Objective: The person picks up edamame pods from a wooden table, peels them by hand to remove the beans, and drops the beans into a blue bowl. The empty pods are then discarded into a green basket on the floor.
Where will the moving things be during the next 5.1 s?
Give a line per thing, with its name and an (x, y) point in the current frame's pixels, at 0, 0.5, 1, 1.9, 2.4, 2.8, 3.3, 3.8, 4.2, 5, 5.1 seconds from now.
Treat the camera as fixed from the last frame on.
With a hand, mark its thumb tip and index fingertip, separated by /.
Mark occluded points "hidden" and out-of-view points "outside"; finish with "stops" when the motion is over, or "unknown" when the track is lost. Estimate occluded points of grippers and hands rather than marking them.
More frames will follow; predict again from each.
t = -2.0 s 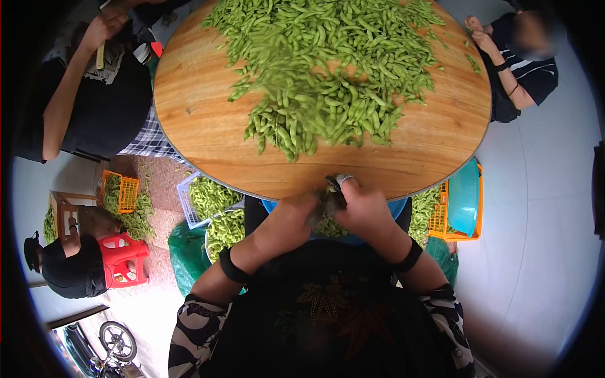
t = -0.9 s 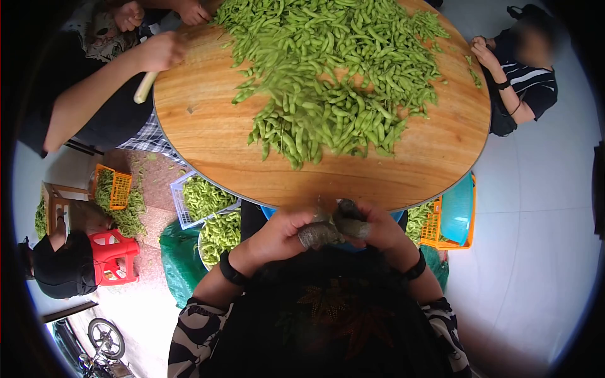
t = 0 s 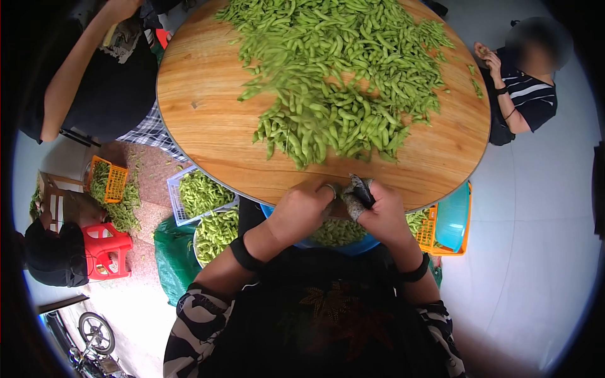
small dark knife: (361, 190) (354, 200) (348, 201) (358, 194) (354, 197) (340, 211) (367, 161) (352, 198) (348, 203) (356, 209) (365, 202)
green edamame pod: (336, 201) (337, 191) (335, 199) (332, 189) (334, 206) (283, 182) hidden hidden hidden hidden hidden
green edamame pod: hidden hidden hidden hidden hidden hidden hidden (335, 187) (336, 197) (339, 200) (333, 197)
left hand: (331, 204)/(332, 192) (334, 200)/(340, 203) (326, 207)/(327, 210) (323, 192)/(331, 198) (320, 202)/(323, 220) (278, 193)/(285, 189) (220, 183)/(213, 174) (333, 206)/(341, 203) (327, 211)/(329, 205) (328, 216)/(331, 220) (326, 217)/(331, 221)
right hand: (350, 205)/(353, 192) (354, 215)/(346, 187) (348, 209)/(334, 196) (343, 202)/(339, 194) (340, 212)/(336, 198) (338, 217)/(338, 199) (356, 164)/(359, 150) (352, 212)/(341, 197) (344, 217)/(334, 196) (354, 227)/(343, 205) (352, 215)/(349, 192)

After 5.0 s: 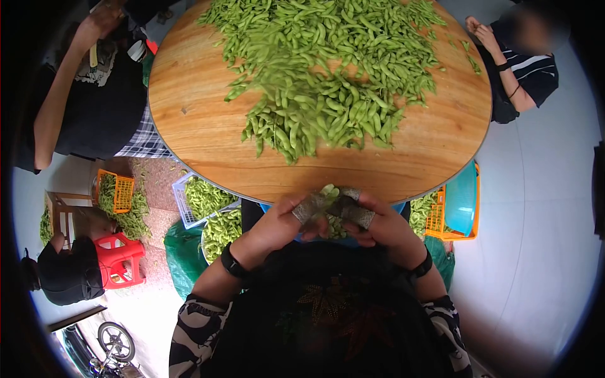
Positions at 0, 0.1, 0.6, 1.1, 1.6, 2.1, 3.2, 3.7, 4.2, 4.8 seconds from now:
small dark knife: (348, 201) (357, 192) (336, 199) (346, 179) (339, 202) (345, 202) (354, 182) (353, 189) (380, 169) (352, 186)
green edamame pod: (329, 193) (323, 190) (323, 207) (298, 187) (320, 195) (334, 234) (333, 200) (334, 220) (347, 183) (334, 208)
left hand: (319, 211)/(323, 214) (317, 211)/(323, 215) (319, 228)/(322, 230) (290, 208)/(300, 205) (304, 207)/(313, 202) (317, 233)/(332, 230) (326, 209)/(328, 211) (333, 210)/(334, 214) (307, 190)/(306, 183) (315, 207)/(325, 197)
right hand: (346, 220)/(334, 197) (344, 207)/(340, 184) (330, 220)/(338, 203) (332, 192)/(338, 175) (333, 207)/(333, 190) (341, 222)/(330, 213) (346, 197)/(338, 193) (347, 206)/(339, 202) (362, 181)/(363, 176) (337, 201)/(337, 187)

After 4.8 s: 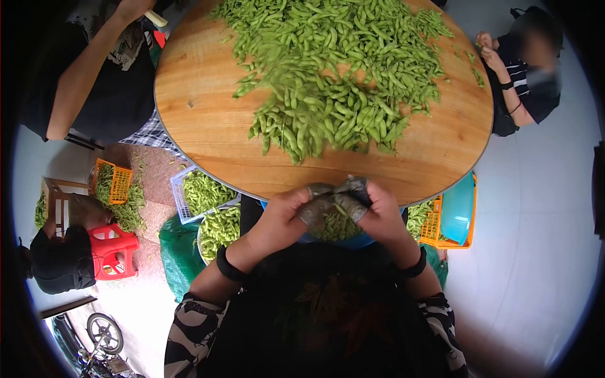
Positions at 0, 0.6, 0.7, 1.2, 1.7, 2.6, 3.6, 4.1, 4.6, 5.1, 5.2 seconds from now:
small dark knife: (357, 189) (367, 156) (369, 150) (348, 180) (348, 187) (360, 194) (356, 212) (360, 186) (355, 193) (359, 198) (358, 205)
green edamame pod: hidden hidden (332, 140) (324, 172) (333, 180) (336, 185) (329, 201) (338, 200) (335, 210) (332, 207) (335, 212)
left hand: (321, 207)/(331, 198) (216, 175)/(211, 165) (276, 186)/(282, 176) (324, 183)/(330, 186) (327, 196)/(322, 187) (328, 204)/(335, 196) (316, 204)/(319, 212) (332, 204)/(333, 212) (336, 213)/(332, 225) (323, 197)/(331, 207) (325, 204)/(330, 211)
right hand: (342, 202)/(342, 189) (355, 136)/(360, 125) (349, 155)/(353, 146) (345, 197)/(342, 180) (345, 201)/(336, 176) (349, 209)/(350, 189) (348, 220)/(347, 203) (346, 202)/(345, 200) (345, 210)/(341, 209) (344, 215)/(345, 211) (344, 218)/(347, 207)

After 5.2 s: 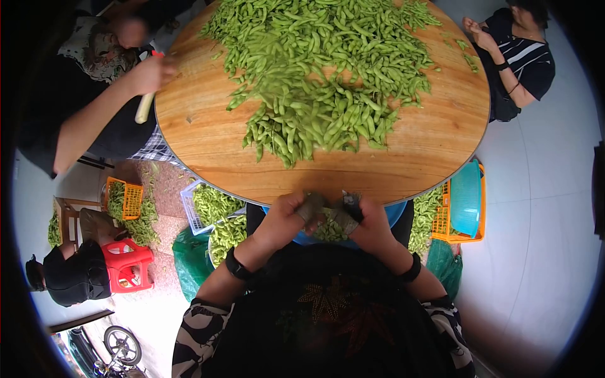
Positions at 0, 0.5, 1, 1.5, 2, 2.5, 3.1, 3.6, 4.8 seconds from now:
small dark knife: (350, 203) (349, 194) (315, 153) (323, 192) (333, 179) (340, 187) (326, 202) (326, 198) (332, 200)
green edamame pod: (327, 211) (323, 195) hidden hidden hidden hidden hidden hidden hidden
green edamame pod: hidden hidden hidden hidden (302, 174) (314, 204) (312, 195) (313, 197) (318, 202)
left hand: (316, 204)/(322, 211) (307, 204)/(321, 188) (194, 203)/(190, 193) (275, 171)/(268, 164) (294, 189)/(295, 178) (307, 209)/(312, 208) (307, 204)/(309, 200) (307, 207)/(308, 201) (320, 211)/(318, 206)
right hand: (336, 216)/(339, 206) (339, 202)/(338, 185) (321, 161)/(323, 149) (321, 203)/(325, 194) (317, 192)/(320, 185) (327, 200)/(323, 193) (328, 214)/(316, 189) (326, 215)/(313, 191) (336, 215)/(322, 203)

